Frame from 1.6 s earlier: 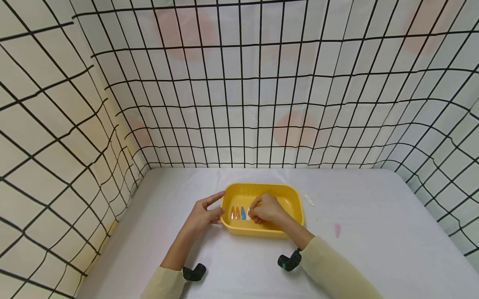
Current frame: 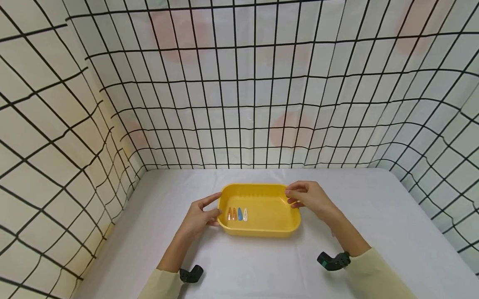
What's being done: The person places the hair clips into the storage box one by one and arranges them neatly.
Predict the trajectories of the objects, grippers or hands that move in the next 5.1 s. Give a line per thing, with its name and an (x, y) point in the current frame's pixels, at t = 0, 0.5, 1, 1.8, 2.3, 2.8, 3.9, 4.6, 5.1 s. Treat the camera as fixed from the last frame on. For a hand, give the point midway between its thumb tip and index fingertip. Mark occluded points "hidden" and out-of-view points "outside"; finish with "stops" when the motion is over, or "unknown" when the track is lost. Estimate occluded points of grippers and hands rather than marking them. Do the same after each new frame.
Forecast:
white hair clip: hidden hidden hidden (305, 202) hidden hidden (309, 200) (301, 196) (285, 196)
right hand: (289, 191) (305, 193) (309, 202) (308, 196) (305, 199) (309, 200) (310, 197) (303, 191) (288, 193)

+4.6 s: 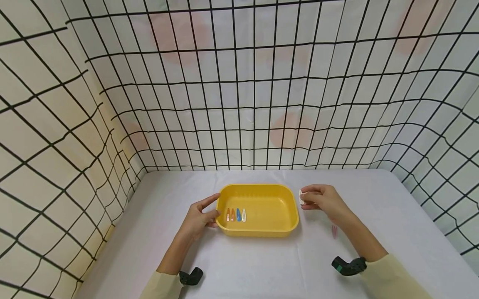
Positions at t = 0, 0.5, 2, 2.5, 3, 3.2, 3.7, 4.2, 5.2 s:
white hair clip: (302, 197) (286, 197) (254, 210) (248, 213) stops
right hand: (303, 192) (288, 194) (258, 207) (252, 211) (253, 213) (253, 213) (262, 206) (281, 198) (329, 208)

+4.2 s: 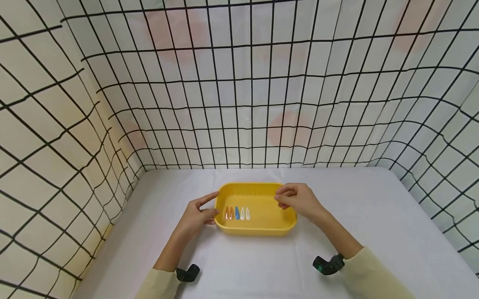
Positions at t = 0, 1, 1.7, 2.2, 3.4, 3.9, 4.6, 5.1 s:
pink hair clip: (332, 228) (332, 228) (332, 228) (328, 227) (328, 214) (318, 206) (297, 198) (280, 195)
right hand: (279, 196) (327, 206) (333, 220) (331, 222) (329, 208) (319, 199) (300, 190) (282, 191)

